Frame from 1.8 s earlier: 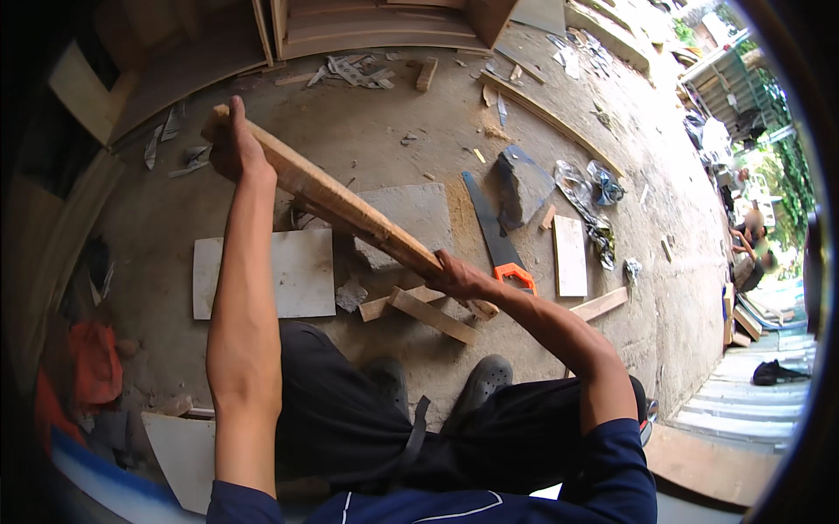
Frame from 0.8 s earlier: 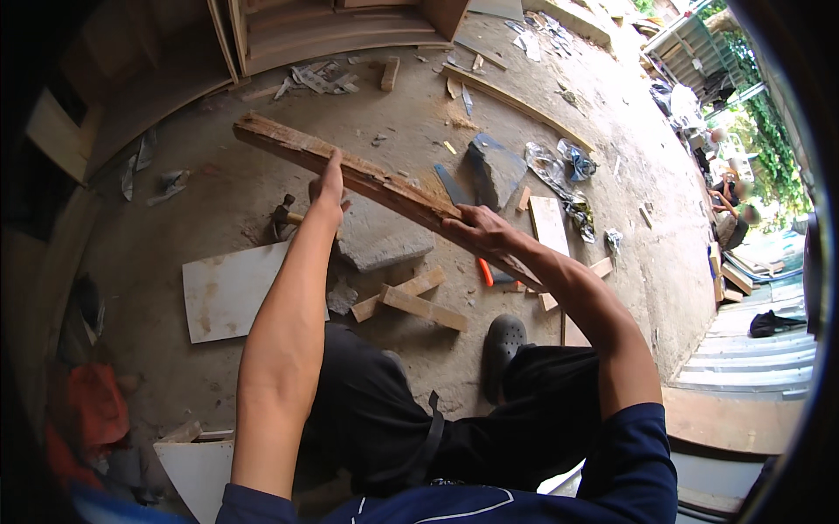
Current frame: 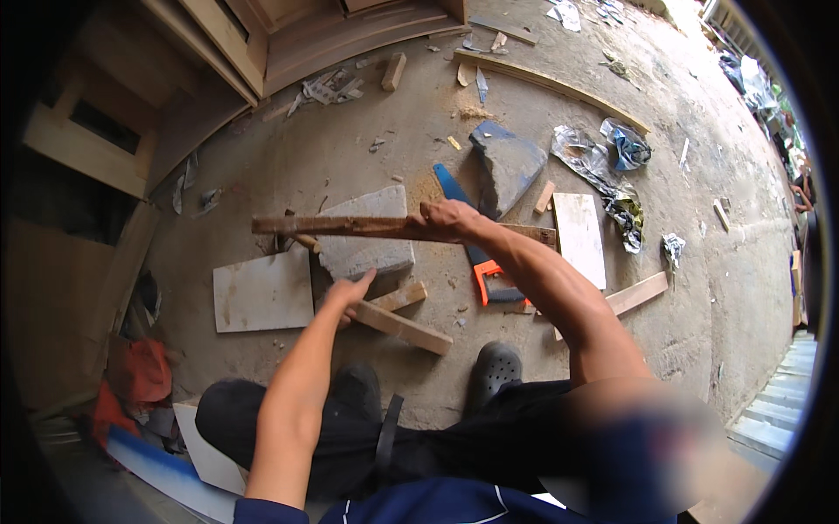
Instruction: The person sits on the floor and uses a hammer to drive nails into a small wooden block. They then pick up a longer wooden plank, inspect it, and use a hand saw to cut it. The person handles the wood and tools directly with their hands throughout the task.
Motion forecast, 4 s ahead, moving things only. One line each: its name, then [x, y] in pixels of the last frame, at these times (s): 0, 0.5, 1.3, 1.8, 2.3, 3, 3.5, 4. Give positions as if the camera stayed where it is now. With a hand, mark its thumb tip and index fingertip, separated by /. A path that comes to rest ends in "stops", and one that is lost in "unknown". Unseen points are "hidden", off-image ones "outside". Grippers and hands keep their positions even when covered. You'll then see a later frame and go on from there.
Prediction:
long weathered wooden plank: [404, 229] [402, 234] [386, 225] [387, 225] [381, 229] [377, 230] [381, 239] [384, 250]
short wooden block: [400, 327] [396, 333] [374, 313] [396, 242] [398, 220] [455, 167] [464, 167] [459, 208]
left hand: [374, 271]/[351, 297] [379, 308]/[337, 333] [354, 287]/[330, 296] [386, 222]/[351, 229] [372, 213]/[350, 204] [391, 242]/[371, 208] [399, 251]/[384, 227] [398, 262]/[389, 236]
right hand: [411, 219]/[430, 217] [422, 252]/[418, 221] [408, 222]/[402, 203] [417, 273]/[407, 241] [430, 243]/[429, 212] [485, 194]/[495, 174] [491, 199]/[507, 178] [496, 222]/[493, 193]

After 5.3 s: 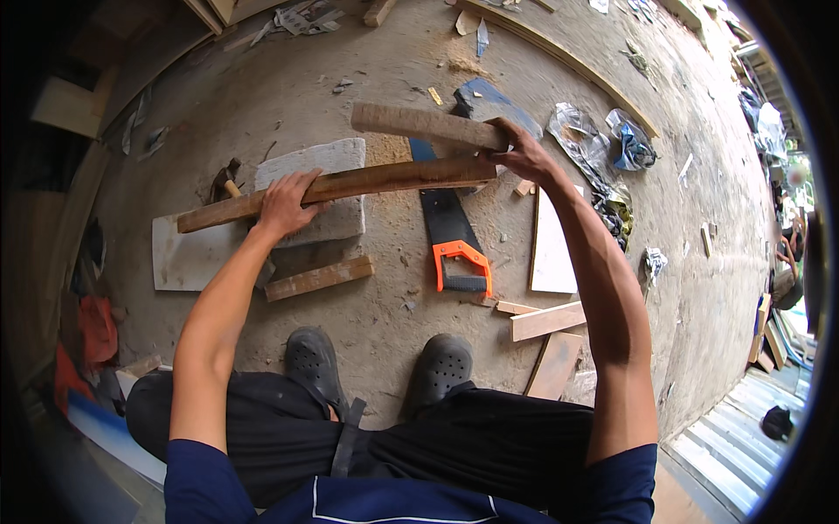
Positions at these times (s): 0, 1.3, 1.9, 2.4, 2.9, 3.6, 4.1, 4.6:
short wooden block: [430, 126] [438, 167] [436, 168] [431, 165] stops
left hand: [321, 204]/[319, 167] [361, 183]/[364, 171] [364, 180]/[362, 171] [358, 182]/[357, 170] [361, 180]/[359, 167] [364, 186]/[362, 168] [362, 186]/[355, 165] [358, 184]/[353, 166]
right hand: [481, 157]/[483, 127] [496, 151]/[496, 162] [500, 152]/[499, 158] [497, 149]/[494, 153] stops

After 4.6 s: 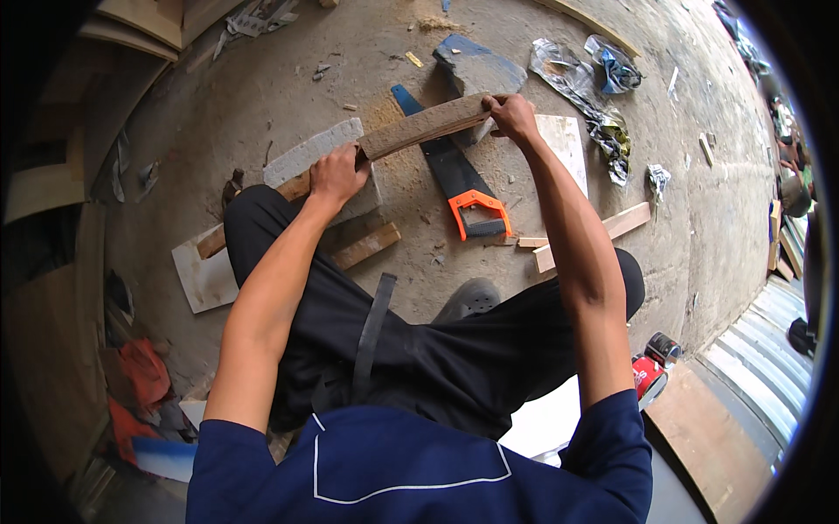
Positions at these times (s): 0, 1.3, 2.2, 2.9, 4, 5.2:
short wooden block: [426, 126] [408, 129] [449, 176] [443, 266] [401, 274] [401, 274]
hand saw with orange handle: [454, 170] [454, 170] [454, 170] [454, 170] [448, 166] [427, 140]
left hand: [364, 162]/[354, 146] [372, 166]/[358, 144] [377, 151]/[361, 148] [368, 148]/[366, 144] [379, 161]/[380, 135] [387, 152]/[376, 133]
right hand: [484, 98]/[486, 104] [458, 127]/[449, 100] [506, 185]/[503, 159] [485, 261]/[481, 249] [470, 244]/[475, 227] [434, 205]/[444, 209]

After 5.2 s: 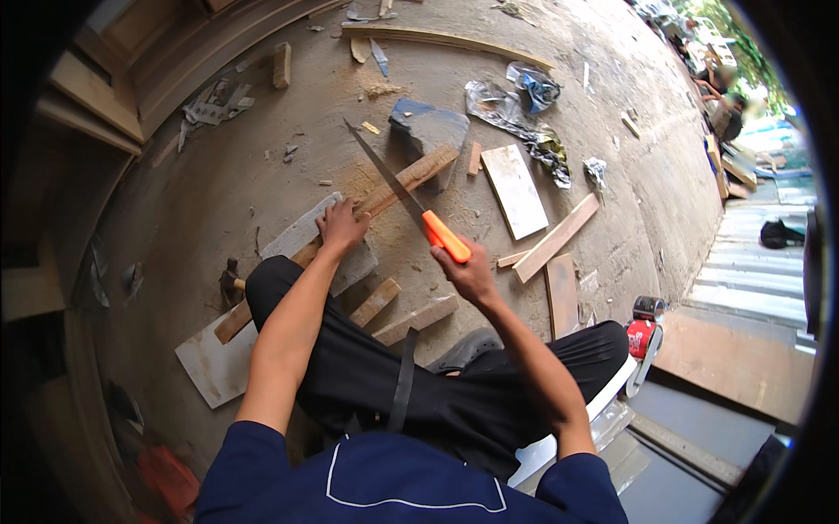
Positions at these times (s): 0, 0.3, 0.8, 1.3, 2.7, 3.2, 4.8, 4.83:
hand saw with orange handle: [409, 199] [380, 225] [380, 223] [380, 222] [407, 255] [391, 227] [384, 221] [384, 221]
left hand: [369, 217]/[353, 202] [366, 218]/[349, 208] [354, 217]/[342, 210] [348, 223]/[338, 213] [359, 217]/[345, 210] [362, 216]/[347, 208] [353, 213]/[346, 213] [354, 214]/[347, 213]
right hand: [432, 252]/[439, 253] [401, 268]/[410, 266] [403, 281]/[409, 274] [404, 284]/[411, 278] [430, 313]/[433, 307] [420, 279]/[425, 277] stops

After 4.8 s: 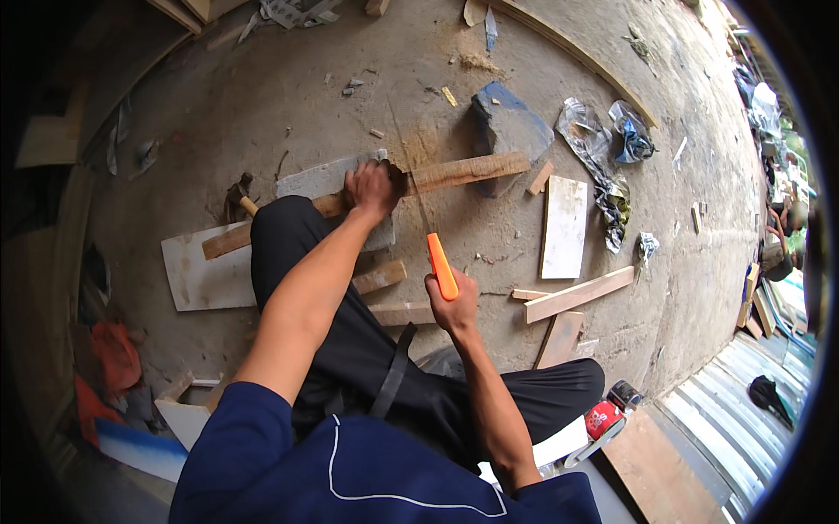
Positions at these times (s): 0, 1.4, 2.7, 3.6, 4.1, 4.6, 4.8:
hand saw with orange handle: [423, 210] [426, 207] [415, 189] [422, 240] [424, 237] [421, 226] [419, 190]
right hand: [429, 277]/[436, 280] [441, 276]/[443, 281] [425, 260]/[430, 262] [431, 299]/[437, 302] [426, 305]/[433, 308] [428, 282]/[433, 286] [427, 259]/[433, 263]

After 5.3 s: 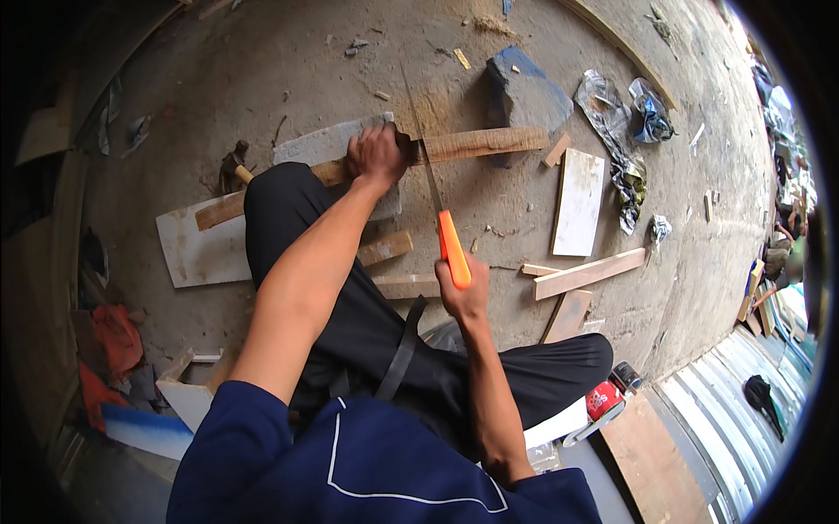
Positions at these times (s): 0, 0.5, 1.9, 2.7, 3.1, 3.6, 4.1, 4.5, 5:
long weathered wooden plank: [370, 160] [367, 151] [388, 150] stops
hand saw with orange handle: [434, 187] [428, 188] [452, 151] [469, 196] [455, 153] [464, 196] [465, 194] [470, 205] [459, 163]
left hand: [402, 144]/[393, 137] [400, 135]/[389, 131] [418, 129]/[407, 130] [416, 118]/[407, 122] [419, 121]/[409, 126] [417, 125]/[404, 125] [424, 127]/[410, 126] [423, 124]/[409, 126] [417, 122]/[409, 125]
right hand: [439, 253]/[445, 259] [430, 258]/[438, 257] [463, 224]/[467, 227] [481, 276]/[487, 283] [469, 226]/[476, 235] [472, 259]/[479, 267] [476, 259]/[483, 264] [479, 264]/[486, 270] [470, 240]/[477, 245]

